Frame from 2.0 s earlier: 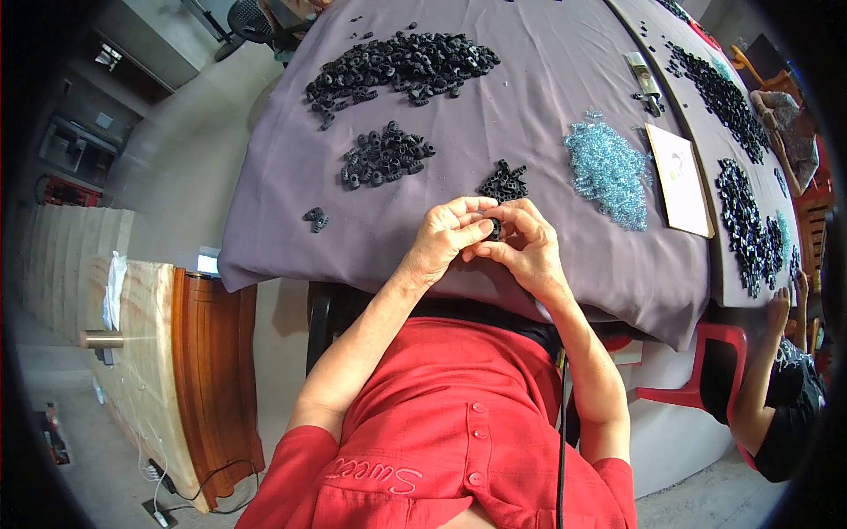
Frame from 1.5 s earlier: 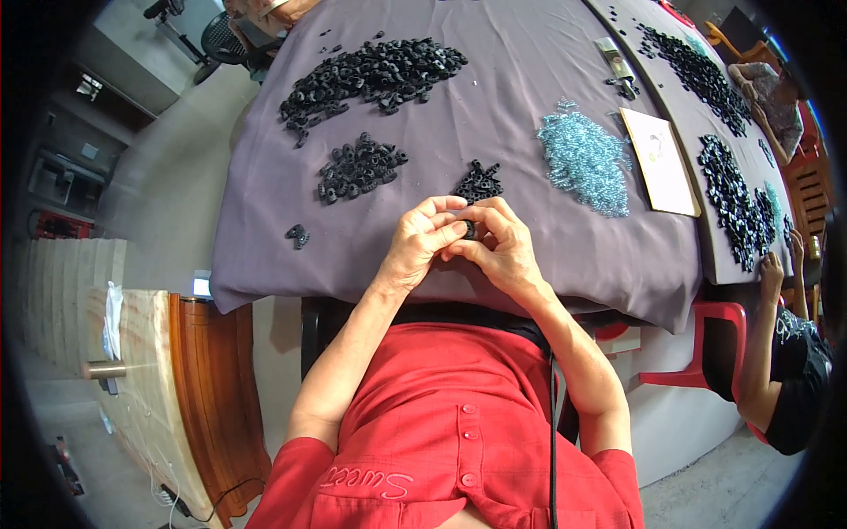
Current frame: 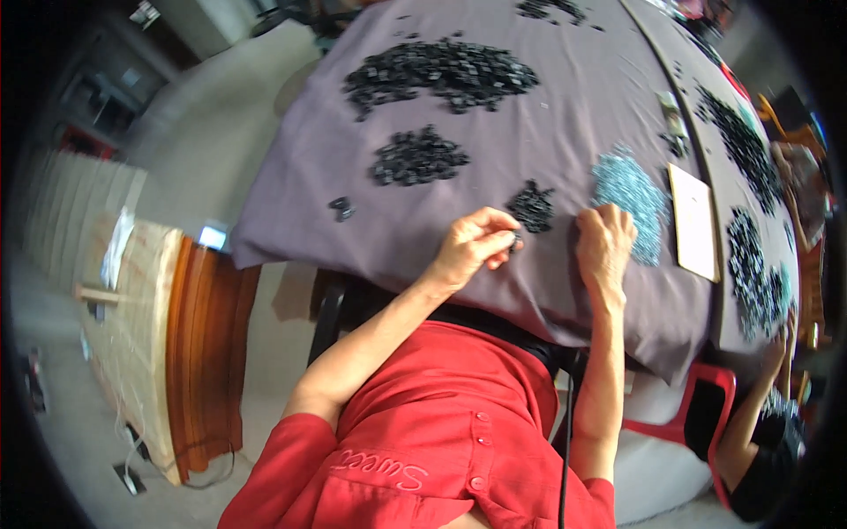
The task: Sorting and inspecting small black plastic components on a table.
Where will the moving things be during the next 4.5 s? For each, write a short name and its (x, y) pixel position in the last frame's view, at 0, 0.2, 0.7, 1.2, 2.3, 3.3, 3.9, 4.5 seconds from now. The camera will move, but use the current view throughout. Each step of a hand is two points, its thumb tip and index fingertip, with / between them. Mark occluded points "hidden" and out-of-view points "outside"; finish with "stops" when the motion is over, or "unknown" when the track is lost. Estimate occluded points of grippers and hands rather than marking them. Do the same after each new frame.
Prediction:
black oval plastic component: (513, 243) (483, 234) (344, 199) hidden hidden hidden hidden hidden
left hand: (507, 231)/(512, 226) (484, 225)/(490, 218) (359, 193)/(356, 182) (374, 199)/(368, 186) (507, 216)/(511, 210) (516, 225)/(518, 222) (513, 221)/(523, 224) (509, 215)/(514, 215)
right hand: (586, 224)/(584, 219) (588, 227)/(589, 217) (592, 223)/(592, 215) (592, 226)/(593, 219) (535, 242)/(538, 235) (528, 246)/(533, 238) (523, 247)/(532, 237) (563, 195)/(551, 182)

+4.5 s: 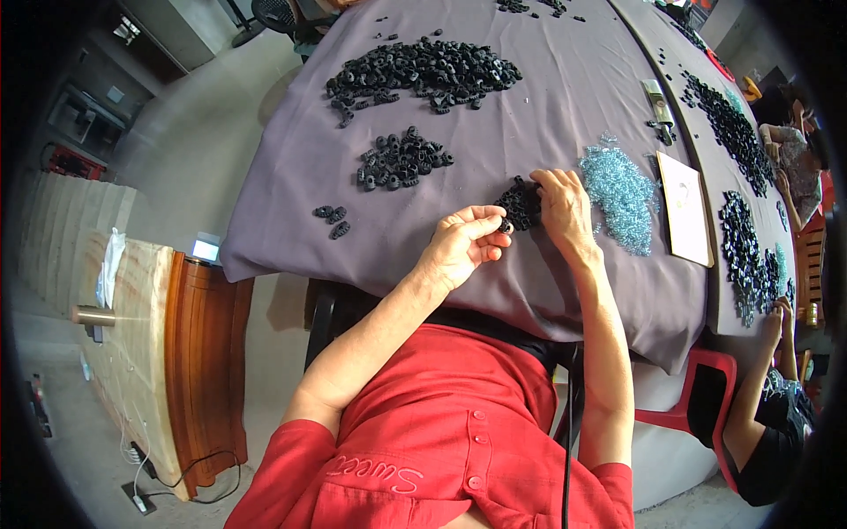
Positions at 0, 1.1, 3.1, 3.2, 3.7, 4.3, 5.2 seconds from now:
left hand: (495, 214)/(500, 213) (495, 217)/(498, 215) (493, 225)/(497, 219) (493, 225)/(497, 219) (497, 233)/(498, 225) (492, 225)/(494, 219) (491, 228)/(492, 221)
right hand: (549, 190)/(536, 178) (513, 235)/(518, 228) (507, 242)/(507, 252) (506, 242)/(507, 253) (508, 243)/(510, 247) (505, 238)/(503, 248) (501, 244)/(505, 247)

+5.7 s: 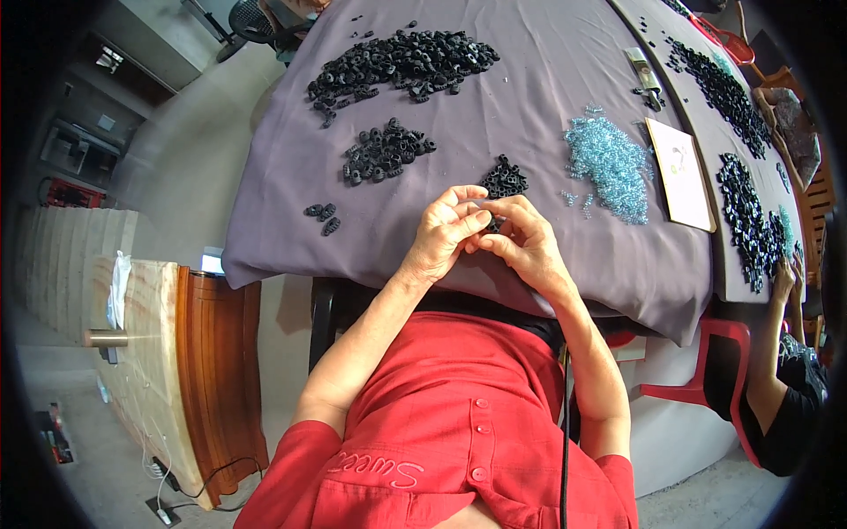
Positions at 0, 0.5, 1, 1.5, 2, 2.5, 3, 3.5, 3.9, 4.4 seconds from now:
black oval plastic component: (492, 225) (493, 223) (486, 221) (486, 220) (486, 219) (518, 216) (521, 218) (522, 211) stops
small light blue spring: hidden hidden hidden hidden (577, 194) (543, 199) (534, 209) stops
left hand: (483, 210)/(481, 192) (485, 210)/(490, 196) (478, 204)/(481, 194) (476, 207)/(486, 205) (477, 208)/(486, 205) (528, 197)/(524, 208) (526, 199)/(528, 215) (520, 195)/(523, 208) stops
right hand: (481, 241)/(486, 206) (484, 236)/(487, 212) (475, 243)/(483, 203) (566, 194)/(569, 186) (573, 195)/(573, 186) (551, 205)/(548, 198) (534, 219)/(536, 197) (539, 215)/(535, 197) (539, 212)/(535, 197) (577, 199)/(583, 182)

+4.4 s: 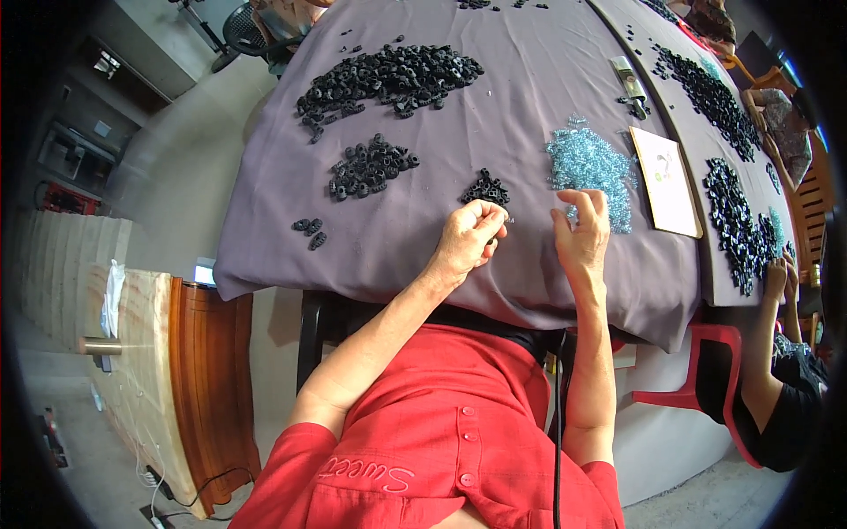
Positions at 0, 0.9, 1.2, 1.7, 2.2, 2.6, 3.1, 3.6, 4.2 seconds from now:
black oval plastic component: (504, 222) (311, 225) hidden hidden hidden hidden hidden hidden hidden
black oval plastic component: hidden hidden hidden hidden (400, 151) (445, 187) (478, 222) (486, 230) (478, 222)
left hand: (502, 211)/(505, 219) (325, 215)/(318, 210) (330, 220)/(322, 214) (343, 210)/(338, 203) (412, 166)/(412, 154) (452, 197)/(442, 183) (477, 224)/(476, 213) (476, 226)/(482, 223) (468, 216)/(474, 213)
right hand: (560, 211)/(565, 194) (516, 221)/(515, 219) (512, 223)/(513, 220) (513, 223)/(514, 221) (510, 223)/(511, 221) (507, 226)/(509, 221) (495, 231)/(497, 227) (488, 238)/(497, 228) (512, 219)/(511, 208)

